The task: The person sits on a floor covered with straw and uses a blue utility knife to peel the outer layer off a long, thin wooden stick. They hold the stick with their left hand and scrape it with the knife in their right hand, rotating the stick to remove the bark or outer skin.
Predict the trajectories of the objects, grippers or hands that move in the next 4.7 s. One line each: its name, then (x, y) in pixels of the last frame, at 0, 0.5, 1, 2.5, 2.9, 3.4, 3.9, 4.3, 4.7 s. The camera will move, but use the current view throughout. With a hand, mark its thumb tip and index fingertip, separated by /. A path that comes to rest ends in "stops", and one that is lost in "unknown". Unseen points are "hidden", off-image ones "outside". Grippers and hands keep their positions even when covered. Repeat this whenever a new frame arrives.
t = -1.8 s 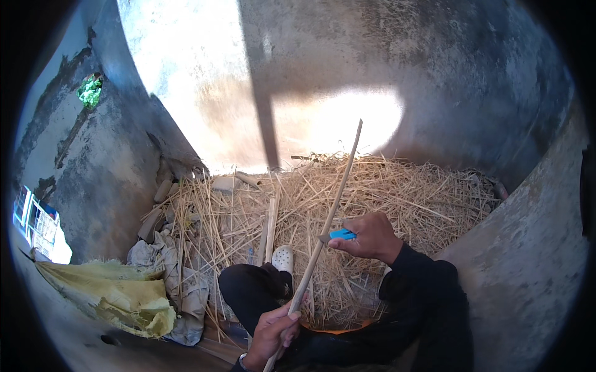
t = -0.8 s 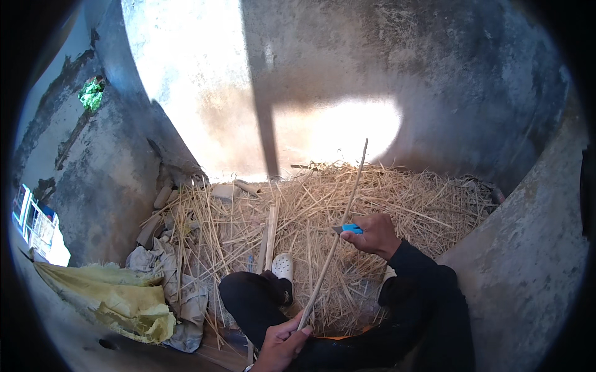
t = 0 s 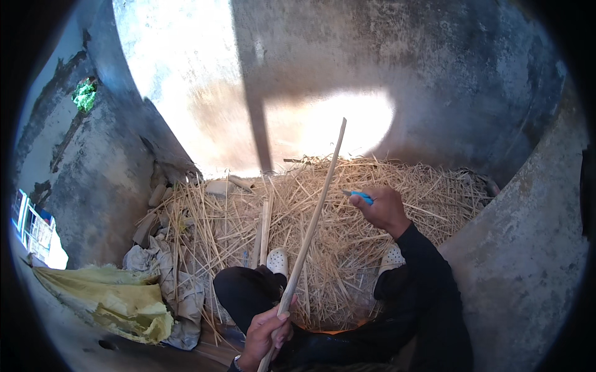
long thin wooden stick: (306, 244) (314, 246) (324, 251) (318, 238) (326, 240) (334, 250) (351, 257) (310, 245) (319, 245)
blue utility knife: (364, 197) (337, 232) (360, 199) (344, 223) (357, 196) (375, 180) (403, 162) (406, 167) (351, 215)
left hand: (282, 314)/(293, 300) (295, 319)/(298, 303) (302, 325)/(304, 307) (300, 312)/(300, 292) (305, 319)/(303, 299) (309, 331)/(313, 312) (315, 346)/(319, 325) (286, 319)/(299, 307) (293, 307)/(310, 305)
right hand: (352, 197)/(373, 207) (325, 233)/(349, 231) (341, 212)/(356, 216) (329, 229)/(354, 225) (339, 208)/(361, 211) (362, 180)/(378, 186) (395, 155)/(408, 168) (396, 156)/(405, 176) (329, 230)/(354, 227)

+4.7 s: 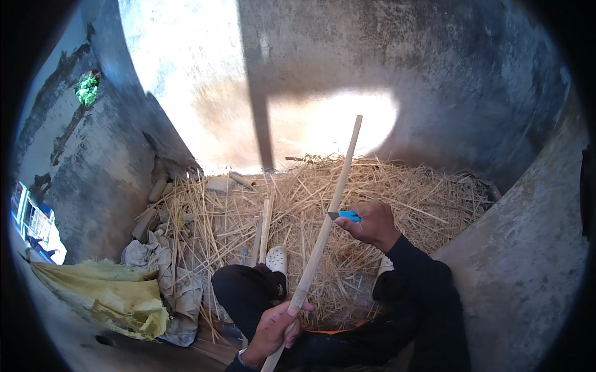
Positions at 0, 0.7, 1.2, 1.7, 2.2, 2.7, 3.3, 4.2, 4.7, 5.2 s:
long thin wooden stick: (319, 246) (327, 249) (351, 256) (322, 243) (322, 244) (324, 249) (372, 265) (320, 244) stops
blue utility knife: (352, 217) (365, 194) (405, 164) (383, 178) (347, 225) (366, 191) (428, 156) (356, 193) (341, 228) (351, 209)
left hand: (292, 308)/(309, 306) (297, 318)/(311, 322) (313, 331)/(322, 337) (295, 316)/(307, 320) (297, 311)/(309, 315) (298, 315)/(309, 320) (312, 343)/(320, 347) (303, 310)/(308, 293) (302, 311)/(301, 289) (293, 315)/(302, 299)
right hand: (330, 231)/(354, 228) (350, 196)/(371, 199) (394, 159)/(409, 172) (374, 172)/(386, 189) (330, 231)/(354, 228) (350, 195)/(370, 197) (412, 149)/(418, 167) (340, 202)/(360, 206) (327, 230)/(349, 225) (333, 218)/(357, 216)

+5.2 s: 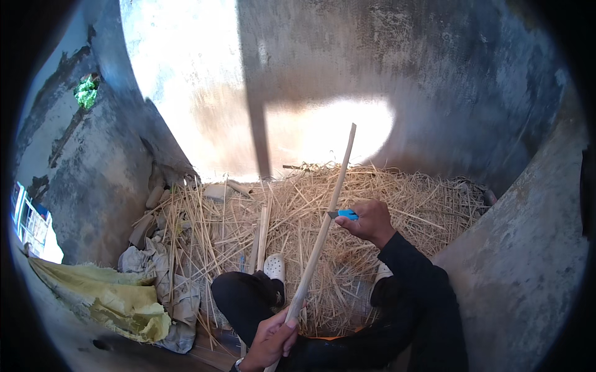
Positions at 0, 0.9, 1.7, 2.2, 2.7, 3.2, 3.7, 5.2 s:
long thin wooden stick: (317, 251) (330, 259) (333, 238) (328, 225) (327, 227) (336, 241) (330, 236) (322, 234)
blue utility knife: (349, 215) (375, 177) (367, 187) (361, 172) (353, 210) (367, 202) (351, 225) (347, 227)
left hand: (293, 320)/(302, 304) (297, 342)/(306, 338) (303, 306)/(310, 310) (324, 246)/(328, 255) (325, 248)/(323, 257) (330, 264)/(321, 270) (325, 260)/(316, 262) (322, 254)/(320, 261)
right hand: (332, 224)/(355, 222) (364, 176)/(380, 181) (357, 175)/(349, 189) (347, 166)/(350, 181) (339, 215)/(361, 215) (353, 206)/(374, 210) (337, 227)/(362, 226) (334, 233)/(356, 231)

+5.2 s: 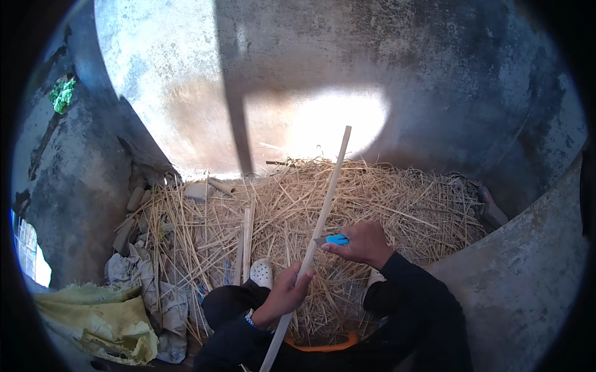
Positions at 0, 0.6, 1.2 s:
long thin wooden stick: (311, 249) (361, 248) (321, 248)
blue utility knife: (339, 240) (359, 213) (356, 216)
left hand: (312, 273)/(311, 278) (327, 298)/(320, 294) (320, 279)/(318, 282)
right hand: (325, 248)/(349, 243) (343, 222)/(369, 225) (339, 222)/(365, 226)

